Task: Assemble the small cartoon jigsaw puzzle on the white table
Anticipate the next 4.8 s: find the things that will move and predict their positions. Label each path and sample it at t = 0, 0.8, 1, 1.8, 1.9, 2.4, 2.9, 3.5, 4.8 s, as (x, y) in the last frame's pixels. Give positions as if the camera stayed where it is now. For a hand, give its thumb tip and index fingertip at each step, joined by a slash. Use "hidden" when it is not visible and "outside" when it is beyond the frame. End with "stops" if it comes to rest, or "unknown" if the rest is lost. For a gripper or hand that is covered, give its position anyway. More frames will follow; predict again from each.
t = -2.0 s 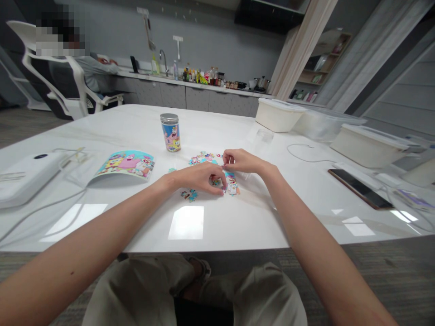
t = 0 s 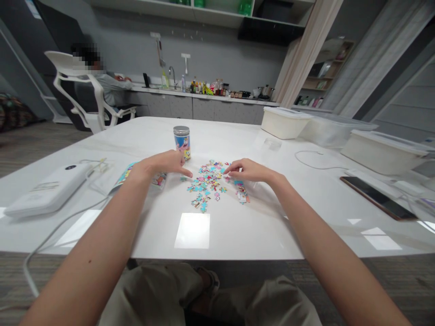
left hand: (192, 176)/(177, 171) (206, 178)/(186, 175) (204, 177)/(185, 175) (224, 188)/(226, 191) (222, 187)/(224, 189) (221, 183)/(220, 182) stops

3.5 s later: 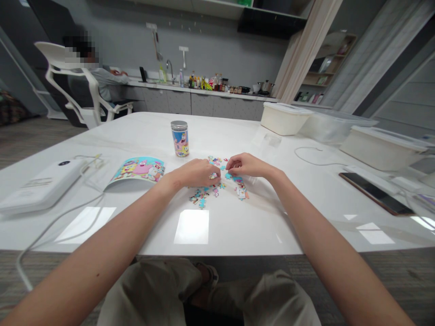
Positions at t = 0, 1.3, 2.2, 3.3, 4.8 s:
left hand: (218, 179)/(217, 180) (219, 181)/(219, 179) (226, 175)/(222, 175) (227, 187)/(230, 189) (224, 178)/(227, 178)
right hand: (231, 173)/(227, 174) (232, 175)/(226, 174) (237, 180)/(234, 180) (239, 183)/(237, 181) (240, 184)/(240, 182)

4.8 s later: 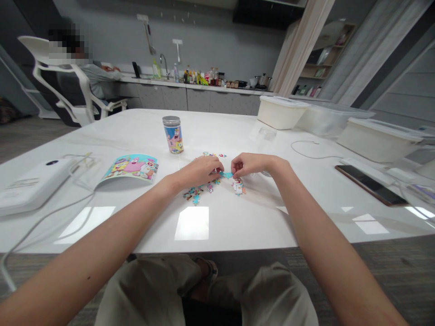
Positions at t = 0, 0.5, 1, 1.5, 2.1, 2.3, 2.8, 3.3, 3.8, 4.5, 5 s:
left hand: (219, 174)/(222, 174) (219, 178)/(225, 181) (219, 180)/(224, 182) (218, 176)/(222, 176) (185, 160)/(182, 164) (180, 161)/(178, 164) (191, 164)/(182, 168) (207, 173)/(188, 172) (200, 170)/(183, 168) (196, 163)/(184, 164) (193, 163)/(191, 163)
right hand: (235, 179)/(235, 177) (235, 179)/(235, 177) (235, 179)/(236, 177) (236, 167)/(239, 170) stops

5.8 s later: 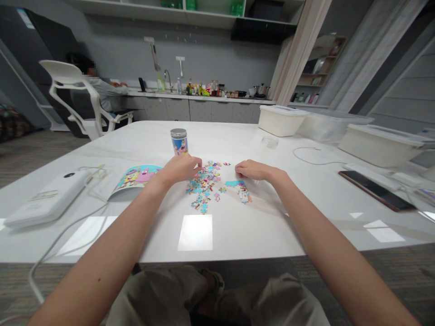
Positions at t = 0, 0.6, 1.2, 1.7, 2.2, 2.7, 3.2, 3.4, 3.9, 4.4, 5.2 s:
white patterned puzzle piece: hidden hidden hidden hidden (220, 170) (221, 171) (222, 171) (222, 173) (219, 172) (238, 202) (246, 207)
left hand: (199, 168)/(198, 169) (190, 168)/(191, 171) (197, 172)/(198, 170) (197, 172)/(200, 171) (196, 172)/(198, 172) (198, 172)/(200, 170) (198, 171)/(199, 170) (197, 171)/(199, 170) (219, 176)/(216, 176) (238, 204)/(231, 204) (241, 207)/(241, 206)
right hand: (239, 172)/(242, 179) (239, 172)/(241, 180) (238, 172)/(240, 181) (217, 176)/(212, 176) (224, 173)/(218, 171) (223, 175)/(219, 173) (224, 177)/(221, 174) (224, 178)/(222, 176) (221, 177)/(223, 176) (228, 174)/(237, 181) (230, 177)/(239, 180)

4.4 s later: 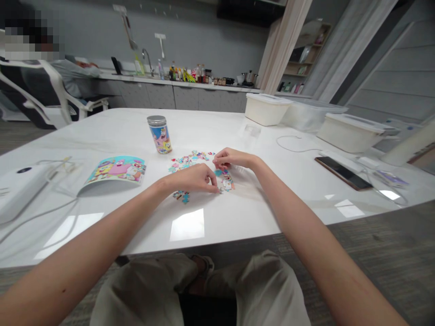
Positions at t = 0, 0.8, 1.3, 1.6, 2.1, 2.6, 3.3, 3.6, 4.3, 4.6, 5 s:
white patterned puzzle piece: (220, 190) (228, 194) stops
left hand: (220, 192)/(215, 193) (224, 195)/(224, 194) (223, 196)/(228, 201) (224, 196)/(227, 197) stops
right hand: (211, 163)/(220, 170) (213, 166)/(222, 169) (224, 176)/(220, 176) (228, 177)/(222, 172) (228, 180)/(220, 171) stops

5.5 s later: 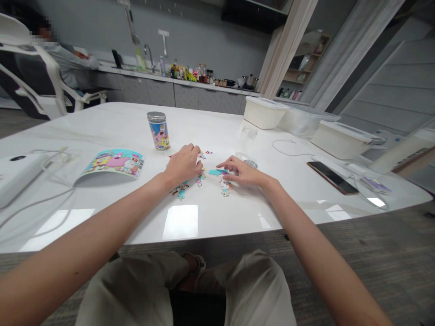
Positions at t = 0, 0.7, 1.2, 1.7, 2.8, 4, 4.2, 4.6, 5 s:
multicolored puzzle piece: hidden (203, 161) (216, 161) (220, 163) (222, 169) (223, 172) (222, 171) (222, 174) (222, 175)
left hand: (200, 162)/(201, 157) (202, 162)/(202, 163) (214, 161)/(215, 164) (215, 168)/(218, 167) (209, 178)/(207, 180) (213, 184)/(219, 186) stops
right hand: (222, 178)/(216, 169) (227, 165)/(222, 163) (225, 161)/(218, 159) (221, 166)/(218, 164) (222, 167)/(223, 167) (222, 169)/(222, 170) (222, 170)/(221, 169) (223, 172)/(221, 173) (222, 173)/(221, 173)

